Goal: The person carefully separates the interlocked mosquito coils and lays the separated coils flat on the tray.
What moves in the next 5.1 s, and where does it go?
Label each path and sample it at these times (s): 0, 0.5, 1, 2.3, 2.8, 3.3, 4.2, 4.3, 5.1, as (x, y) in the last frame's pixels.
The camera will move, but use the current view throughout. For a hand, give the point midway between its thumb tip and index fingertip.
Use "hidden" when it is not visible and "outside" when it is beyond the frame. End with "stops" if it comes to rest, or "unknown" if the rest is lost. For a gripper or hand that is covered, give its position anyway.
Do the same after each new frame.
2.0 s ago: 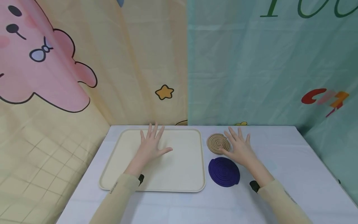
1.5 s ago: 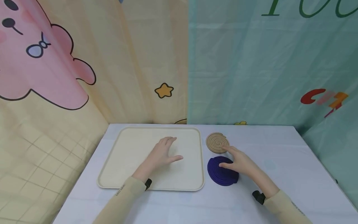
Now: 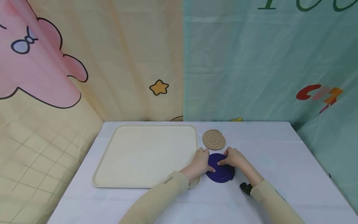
purple mosquito coil: (220, 168) (220, 168) (218, 162) (188, 150) (186, 153) (182, 153) (183, 158) (183, 158) (184, 162)
purple mosquito coil: (220, 168) (220, 168) (219, 162) (189, 150) (187, 153) (184, 152) (187, 158) (186, 158) (188, 162)
left hand: (211, 163) (210, 163) (210, 159) (184, 146) (182, 147) (179, 148) (181, 151) (180, 151) (182, 157)
right hand: (222, 161) (223, 161) (219, 156) (194, 151) (200, 148) (195, 152) (195, 150) (194, 151) (193, 152)

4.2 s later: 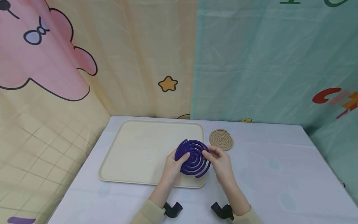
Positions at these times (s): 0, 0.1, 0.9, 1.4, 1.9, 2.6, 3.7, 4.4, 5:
purple mosquito coil: (191, 157) (190, 158) (191, 162) (191, 161) (192, 167) (191, 167) (191, 167) (187, 158) (186, 157)
purple mosquito coil: (194, 158) (194, 158) (195, 162) (194, 161) (194, 166) (193, 166) (193, 167) (191, 159) (190, 158)
left hand: (188, 150) (187, 150) (189, 157) (188, 156) (189, 158) (181, 154) (187, 161) stops
right hand: (203, 150) (202, 151) (200, 152) (199, 155) (198, 159) (195, 160) (197, 157) (194, 156) (192, 157)

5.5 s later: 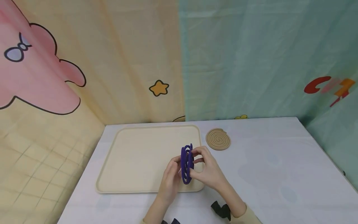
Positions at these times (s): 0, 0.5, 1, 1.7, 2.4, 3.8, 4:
purple mosquito coil: (186, 164) (188, 167) (188, 167) (181, 169) (182, 169) (185, 172) (186, 173)
purple mosquito coil: (189, 164) (191, 167) (191, 167) (189, 167) (188, 168) (189, 173) (190, 176)
left hand: (181, 160) (187, 164) (185, 164) (180, 165) (181, 167) (182, 171) (182, 172)
right hand: (188, 162) (188, 165) (188, 164) (186, 166) (185, 167) (188, 168) (189, 171)

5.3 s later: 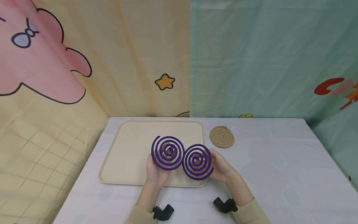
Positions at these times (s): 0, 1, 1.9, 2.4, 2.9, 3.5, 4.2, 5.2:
purple mosquito coil: (168, 153) (164, 153) (156, 161) (156, 164) stops
purple mosquito coil: (197, 162) (195, 157) (191, 156) (189, 159) (189, 160) (188, 161) (186, 165) (184, 166)
left hand: (158, 148) (149, 147) (143, 154) (142, 156) (151, 156) (158, 168) (156, 168) unknown
right hand: (201, 156) (201, 153) (198, 149) (194, 152) (194, 153) (192, 154) (195, 152) (185, 173)

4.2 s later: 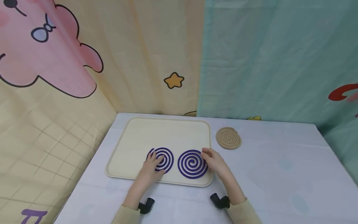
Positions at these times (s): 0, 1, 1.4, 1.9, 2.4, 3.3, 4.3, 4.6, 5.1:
tan interlocked mosquito coils: (228, 138) (228, 138) (228, 138) (228, 138) (228, 140) (229, 135) (194, 145) (192, 147) (192, 143)
right hand: (202, 152) (190, 172) (191, 169) (226, 140) (237, 137) (242, 134) (203, 153) (199, 156) (199, 148)

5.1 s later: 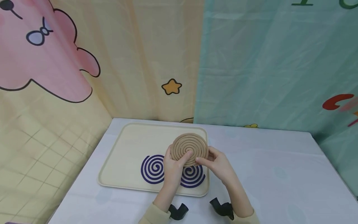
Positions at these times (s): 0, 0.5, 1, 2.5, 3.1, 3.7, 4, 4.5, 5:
tan interlocked mosquito coils: (190, 150) (190, 151) (198, 161) (202, 166) (199, 162) (193, 149) (196, 150) stops
left hand: (187, 148) (188, 147) (197, 155) (199, 157) (191, 149) (186, 145) (190, 147) (193, 149) (193, 149)
right hand: (196, 154) (204, 154) (205, 155) (200, 157) (201, 151) (201, 148) (198, 147) stops

